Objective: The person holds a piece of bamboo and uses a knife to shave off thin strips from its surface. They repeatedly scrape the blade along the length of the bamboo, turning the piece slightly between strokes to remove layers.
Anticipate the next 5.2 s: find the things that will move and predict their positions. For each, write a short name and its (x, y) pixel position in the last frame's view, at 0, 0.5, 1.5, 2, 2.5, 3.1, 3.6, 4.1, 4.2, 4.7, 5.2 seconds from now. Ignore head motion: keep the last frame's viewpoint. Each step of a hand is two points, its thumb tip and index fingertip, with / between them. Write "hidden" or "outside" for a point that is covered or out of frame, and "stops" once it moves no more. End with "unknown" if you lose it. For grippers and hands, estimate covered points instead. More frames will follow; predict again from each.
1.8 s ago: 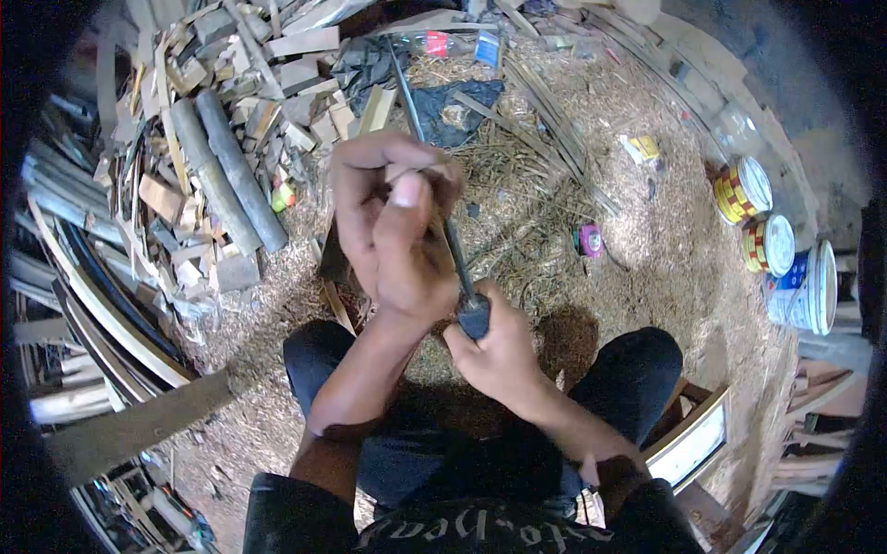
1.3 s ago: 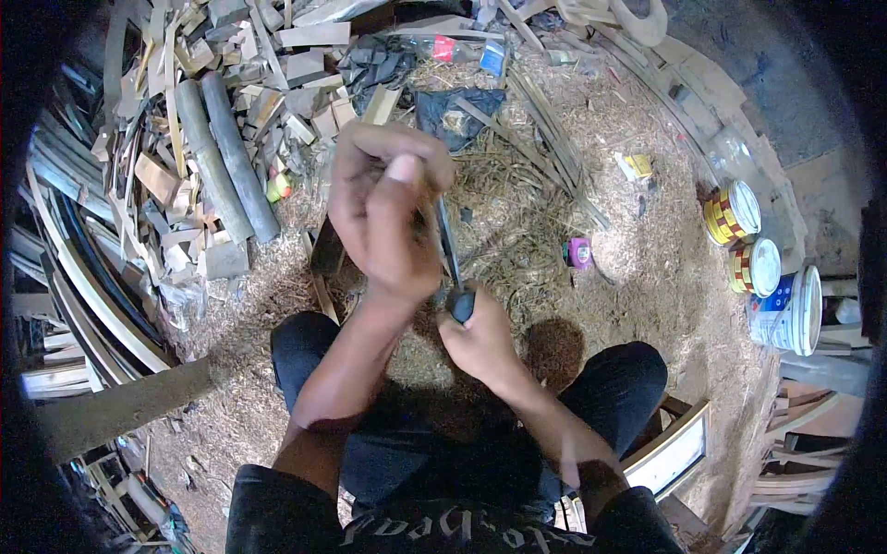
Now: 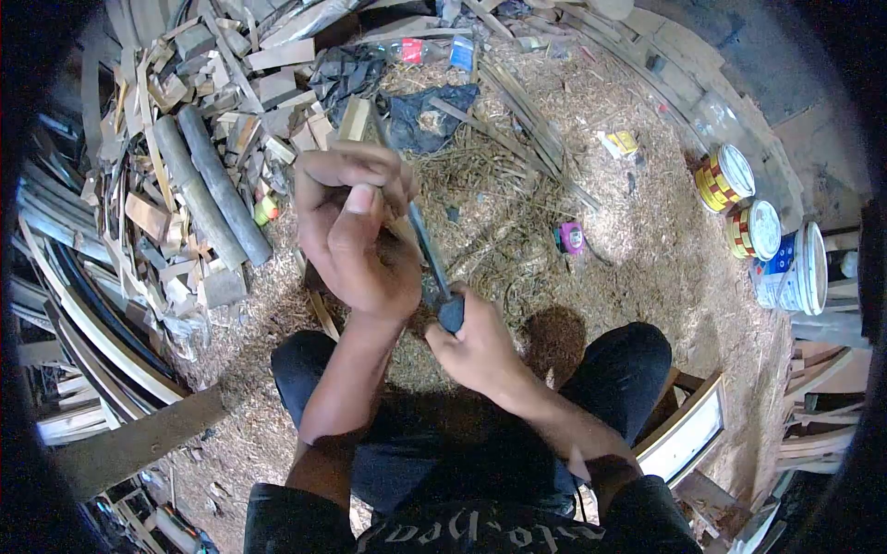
long knife with black handle: (423, 233) (410, 233) (403, 251) (400, 236) (401, 220) (415, 244) (412, 219) (419, 217) (421, 234) stops
long flat bamboo strip: (396, 229) (390, 223) (399, 230) (415, 237) (409, 214) (388, 225) (422, 232) (415, 224) (404, 224) (375, 227) (382, 227)
left hand: (358, 194)/(365, 176) (339, 193)/(343, 180) (312, 198)/(319, 179) (311, 214)/(330, 192) (309, 175)/(326, 170) (346, 205)/(356, 196) (343, 199)/(355, 195) (323, 196)/(338, 179) (349, 193)/(360, 189) (301, 188)/(322, 180) (305, 182)/(331, 175)
right hand: (434, 325)/(444, 311) (432, 324)/(444, 306) (420, 332)/(437, 303) (429, 326)/(441, 304) (424, 315)/(434, 289) (428, 327)/(439, 302) (433, 318)/(445, 307) (440, 311)/(446, 302) stops

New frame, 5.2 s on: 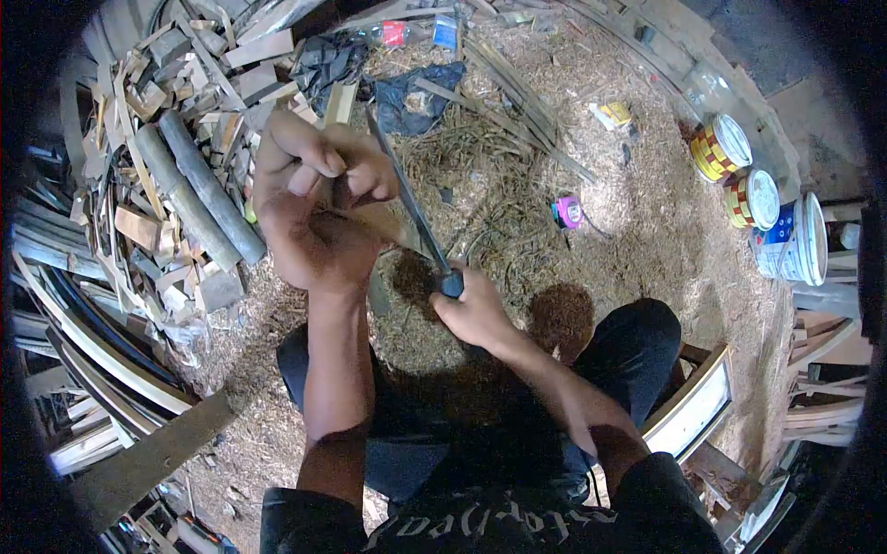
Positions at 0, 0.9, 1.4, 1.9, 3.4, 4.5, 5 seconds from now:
long knife with black handle: (417, 215) (427, 226) (428, 230) (436, 241) (450, 278) (443, 277) (441, 264)
long flat bamboo strip: (374, 222) (373, 235) (374, 238) (384, 252) (359, 248) (397, 232) (396, 255)
left hand: (285, 180)/(314, 169) (300, 181)/(319, 175) (295, 186)/(318, 178) (308, 192)/(328, 179) (265, 173)/(290, 164) (296, 69)/(316, 105) (318, 85)/(349, 122)
right hand: (435, 295)/(442, 286) (446, 294)/(446, 282) (446, 294)/(448, 282) (444, 295)/(448, 287) (447, 321)/(451, 321) (424, 318)/(436, 313) (427, 315)/(436, 315)

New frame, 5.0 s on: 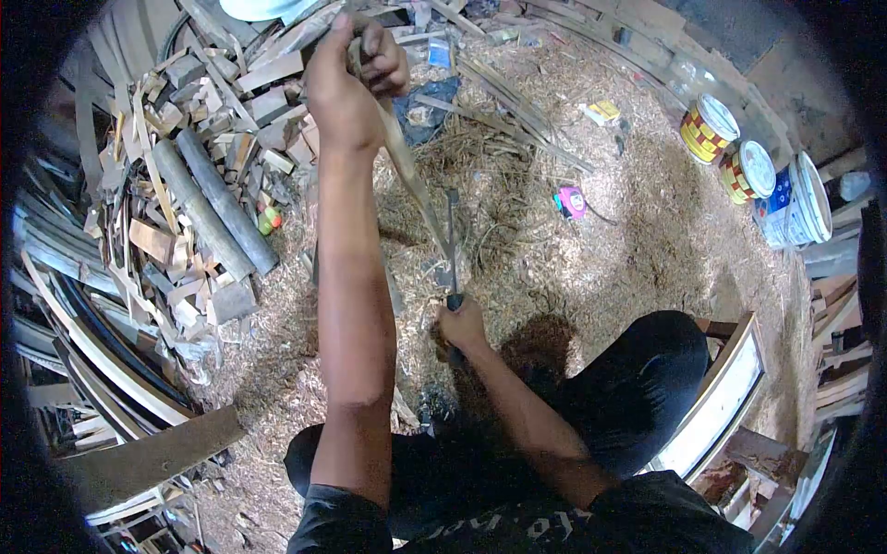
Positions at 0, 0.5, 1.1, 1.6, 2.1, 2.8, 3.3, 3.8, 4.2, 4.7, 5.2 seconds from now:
long knife with black handle: (452, 255) (448, 212) (452, 232) (455, 251) (456, 263) (426, 206) (445, 210) (440, 178) (454, 220) (453, 175) (453, 192)
long flat bamboo strip: (403, 161) (431, 166) (441, 154) (435, 155) (430, 163) (422, 160) (445, 171) (429, 125) (452, 131) (456, 134) (453, 152)
left hand: (347, 18)/(367, 49) (368, 42)/(373, 108) (360, 7)/(412, 79) (335, 6)/(382, 66) (327, 6)/(375, 61) (326, 26)/(367, 56) (347, 43)/(401, 53) (372, 47)/(410, 56) (396, 41)/(435, 58) (395, 44)/(439, 60) (384, 45)/(423, 62)
right hand: (441, 306)/(450, 308) (435, 285)/(442, 285) (453, 293)/(460, 297) (451, 306)/(458, 307) (452, 312)/(455, 319) (422, 286)/(433, 281) (444, 281)/(451, 281) (443, 284)/(454, 251) (455, 281)/(463, 282) (450, 275)/(459, 257) (450, 275)/(457, 271)

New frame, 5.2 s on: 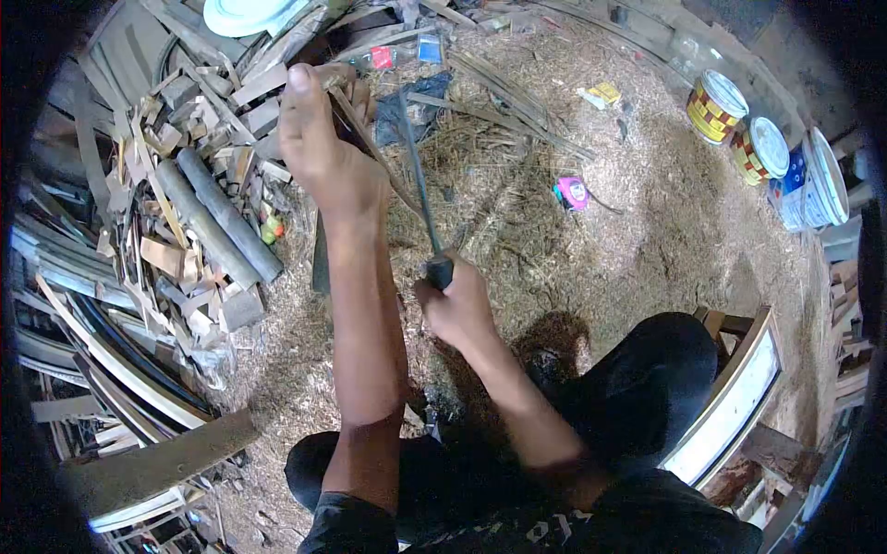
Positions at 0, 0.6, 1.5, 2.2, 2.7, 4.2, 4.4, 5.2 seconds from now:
long knife with black handle: (423, 197) (442, 234) (457, 258) (456, 254) (432, 224) (425, 217) (412, 215) (422, 224)
long flat bamboo strip: (381, 166) (381, 164) (389, 164) (389, 170) (370, 168) (373, 190) (376, 188) (389, 189)
left hand: (287, 74)/(342, 77) (273, 68)/(327, 70) (276, 64)/(340, 67) (274, 57)/(314, 75) (251, 67)/(305, 75) (251, 86)/(296, 135) (250, 86)/(294, 131) (255, 81)/(300, 128)
right hand: (424, 283)/(432, 278) (442, 293)/(449, 290) (451, 309)/(462, 313) (448, 303)/(454, 304) (428, 291)/(437, 286) (426, 294)/(433, 292) (420, 289)/(428, 290) (427, 296)/(437, 294)

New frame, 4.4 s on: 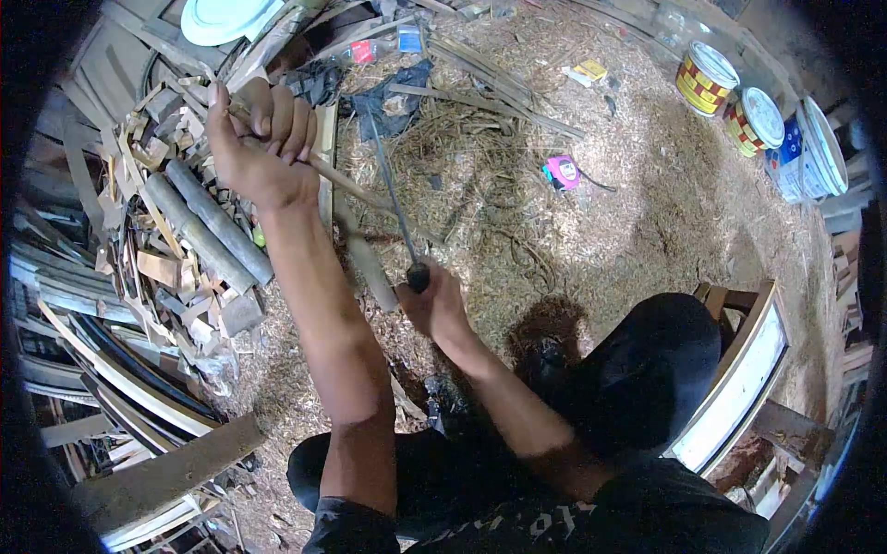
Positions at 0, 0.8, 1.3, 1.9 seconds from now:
long knife with black handle: (395, 205) (406, 214) (445, 256) (449, 254)
long flat bamboo strip: (340, 179) (354, 178) (359, 182) (341, 176)
left hand: (207, 93)/(254, 131) (212, 87)/(259, 126) (217, 84)/(262, 122) (203, 88)/(249, 107)
right hand: (408, 280)/(416, 280) (417, 287)/(427, 283) (438, 291)/(448, 287) (439, 301)/(453, 302)

